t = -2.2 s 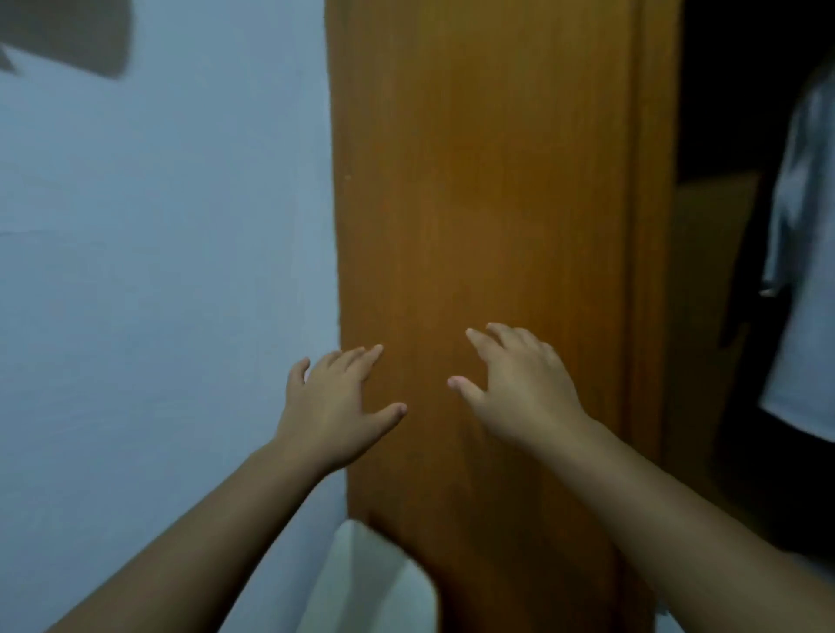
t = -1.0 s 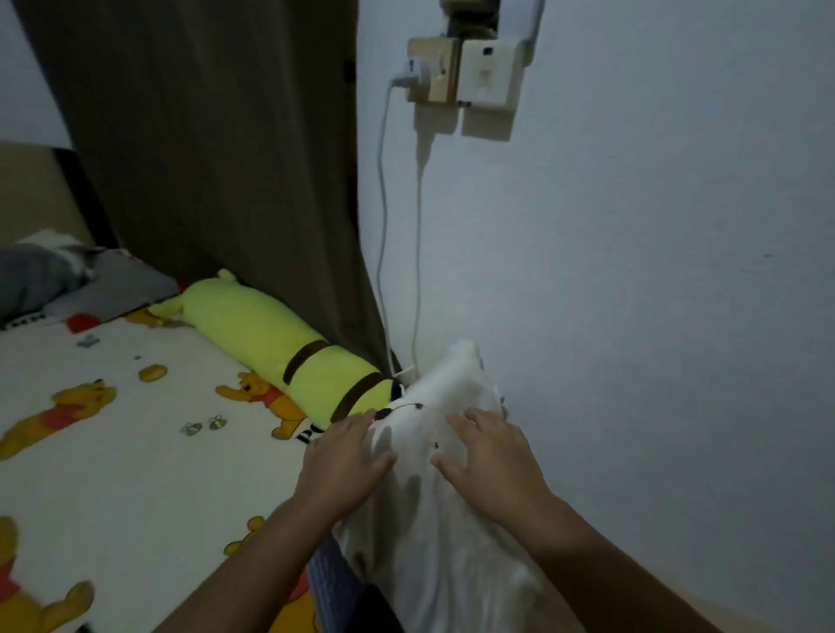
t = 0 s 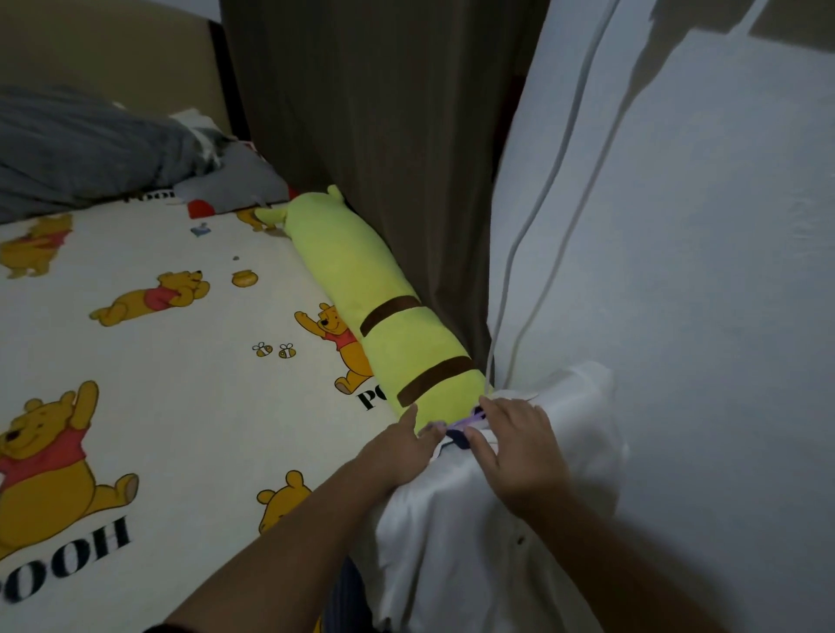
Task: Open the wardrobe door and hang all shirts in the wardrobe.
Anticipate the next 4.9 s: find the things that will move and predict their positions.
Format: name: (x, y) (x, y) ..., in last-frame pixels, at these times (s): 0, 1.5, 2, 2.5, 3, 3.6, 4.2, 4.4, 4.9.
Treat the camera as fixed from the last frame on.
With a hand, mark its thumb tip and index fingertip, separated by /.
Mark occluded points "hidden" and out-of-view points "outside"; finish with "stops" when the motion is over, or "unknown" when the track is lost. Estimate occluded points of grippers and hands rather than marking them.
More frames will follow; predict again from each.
white shirt with navy-trimmed collar on purple hanger: (470, 548) outside outside outside outside (484, 614) outside outside outside
blue striped shirt on purple hanger: (346, 600) (346, 600) (346, 600) (346, 600) (346, 600) (456, 431) (454, 389) (473, 374) (615, 417)
left hand: (445, 420)/(413, 400) (556, 446)/(520, 293) outside outside (455, 432)/(426, 401) (430, 436)/(386, 440) (421, 386)/(402, 359) (464, 404)/(438, 346) (635, 452)/(569, 336)
right hand: (467, 425)/(479, 408) (544, 396)/(690, 263) outside outside (512, 469)/(522, 367) (484, 433)/(497, 349) (528, 403)/(555, 303) (567, 369)/(615, 266) (720, 417)/outside

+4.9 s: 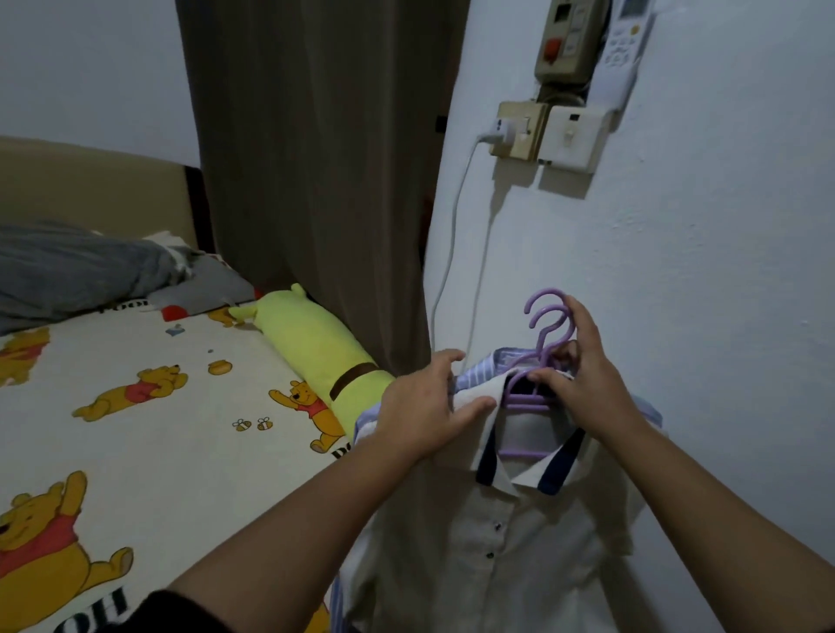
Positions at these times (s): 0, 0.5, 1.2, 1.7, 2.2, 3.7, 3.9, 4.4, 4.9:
white shirt with navy-trimmed collar on purple hanger: (489, 529) outside outside hidden hidden hidden hidden hidden hidden
blue striped shirt on purple hanger: (480, 373) (470, 440) outside hidden hidden hidden hidden hidden hidden
left hand: (492, 389)/(458, 342) (647, 478)/(608, 400) outside unknown
right hand: (529, 368)/(563, 294) (660, 464)/(742, 382) unknown

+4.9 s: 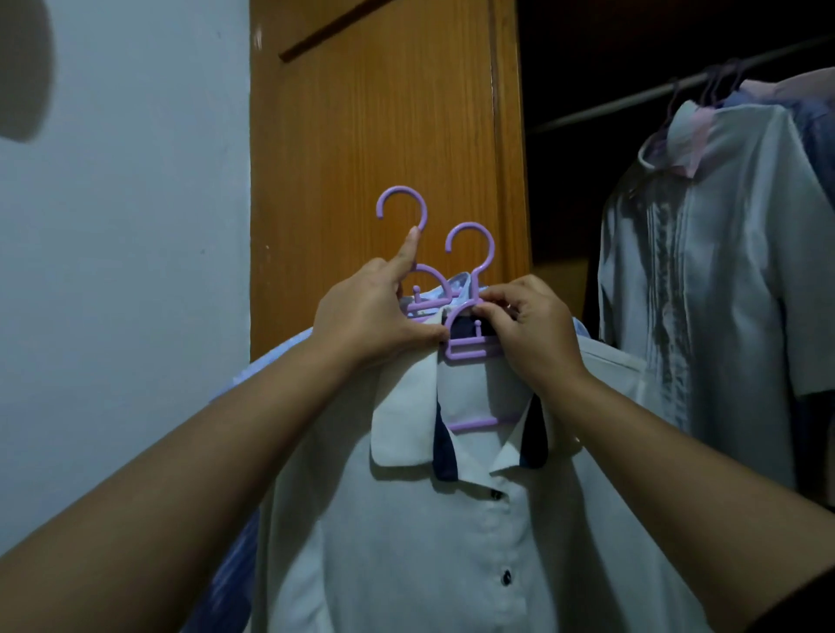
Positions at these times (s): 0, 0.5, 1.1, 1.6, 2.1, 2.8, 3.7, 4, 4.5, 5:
white shirt with navy-trimmed collar on purple hanger: (470, 522) (460, 520) (437, 508) (422, 491) (478, 491) (644, 479) (773, 367) (763, 367) (806, 362) (742, 344)
blue striped shirt on purple hanger: (228, 581) (230, 570) (198, 571) (186, 550) (287, 354) (397, 472) (504, 398) (518, 400) (531, 395) (538, 371)
left hand: (452, 320)/(414, 215) (452, 335)/(414, 225) (415, 311)/(377, 213) (396, 292)/(354, 201) (439, 312)/(395, 233) (530, 282)/(469, 236) (548, 281)/(504, 196) (541, 285)/(510, 195) (530, 266)/(515, 196) (548, 271)/(520, 187)
right hand: (482, 297)/(478, 288) (460, 290)/(459, 277) (520, 319)/(510, 291) (520, 373)/(525, 278) (571, 366)/(573, 286) (740, 337)/(749, 244) (834, 205)/outside (818, 197)/outside outside (757, 216)/(794, 163)

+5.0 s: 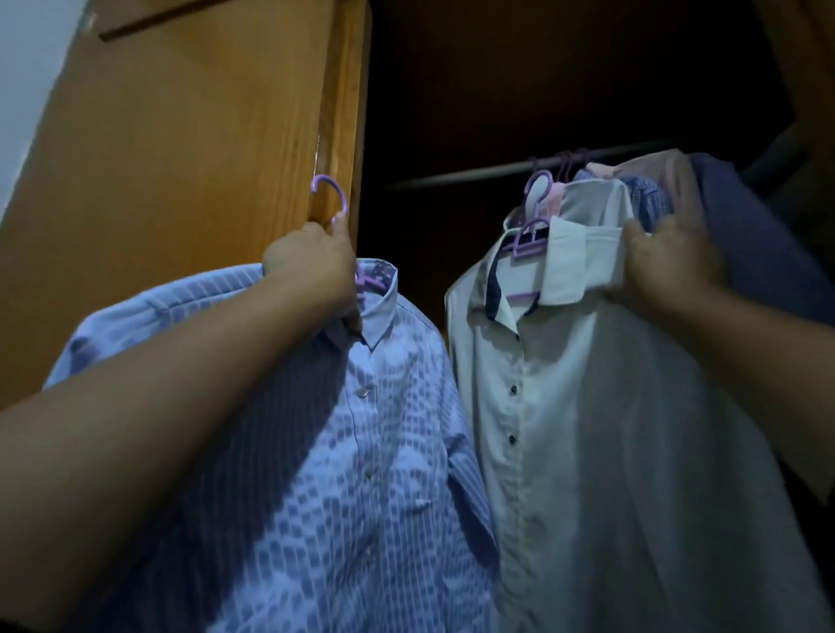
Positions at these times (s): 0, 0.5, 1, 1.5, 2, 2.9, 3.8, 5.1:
white shirt with navy-trimmed collar on purple hanger: (600, 437) (559, 394) (543, 344) (562, 349) (553, 183) stops
blue striped shirt on purple hanger: (339, 470) (345, 405) (364, 362) (371, 364) (354, 411) (354, 515) (513, 448) (516, 447)
left hand: (367, 323)/(338, 208) (379, 291)/(353, 191) (386, 273)/(357, 183) (388, 275)/(357, 177) (379, 273)/(353, 188) (341, 311)/(330, 198) (407, 277)/(372, 216) (359, 311)/(322, 237)
right hand: (604, 282)/(634, 229) (556, 265)/(587, 225) (557, 213)/(575, 183) (547, 218)/(558, 178) (484, 272)/(494, 224) (457, 362)/(495, 265) (614, 289)/(665, 188) (591, 270)/(665, 178)

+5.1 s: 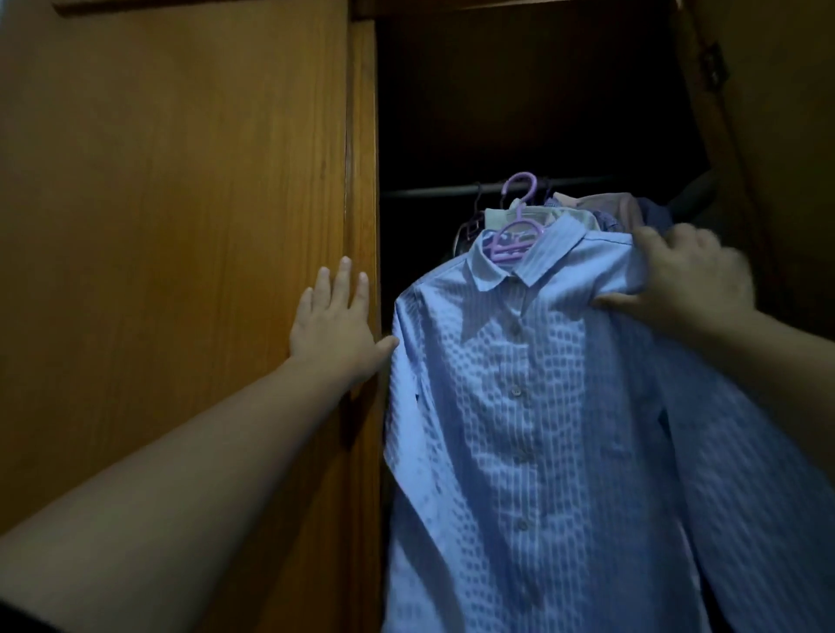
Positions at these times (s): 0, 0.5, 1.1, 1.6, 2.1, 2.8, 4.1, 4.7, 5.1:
blue striped shirt on purple hanger: (535, 437) (505, 420) (458, 360) (476, 347) (487, 365) (507, 373) stops
left hand: (400, 328)/(361, 259) (384, 324)/(335, 229) (394, 287)/(348, 198) (398, 279)/(348, 187) (392, 273)/(346, 191) (409, 351)/(378, 287) unknown
right hand: (592, 298)/(644, 231) (506, 292)/(548, 241) (471, 255)/(503, 221) (490, 253)/(515, 214) (490, 266)/(512, 224) (512, 335)/(538, 283) unknown

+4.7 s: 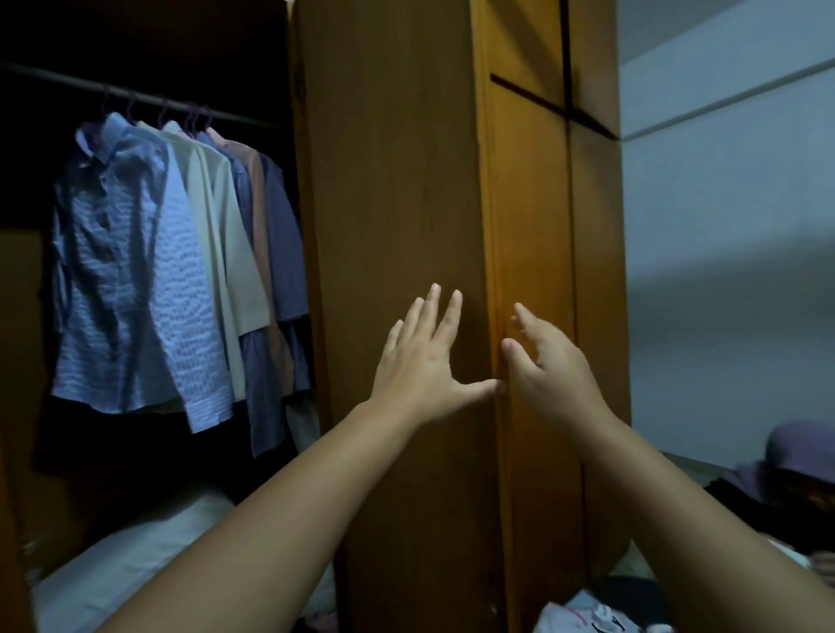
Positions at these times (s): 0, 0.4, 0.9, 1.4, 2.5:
wooden wardrobe door: (404, 313) (408, 329) (296, 342) (199, 339) (187, 328)
left hand: (502, 375)/(459, 282) (486, 382)/(446, 284) (315, 404)/(257, 289) (83, 419)/(39, 316) (42, 416)/outside
right hand: (501, 336)/(511, 297) (505, 346)/(488, 314) (304, 374)/(296, 334) (105, 401)/(133, 315) (86, 396)/(98, 320)

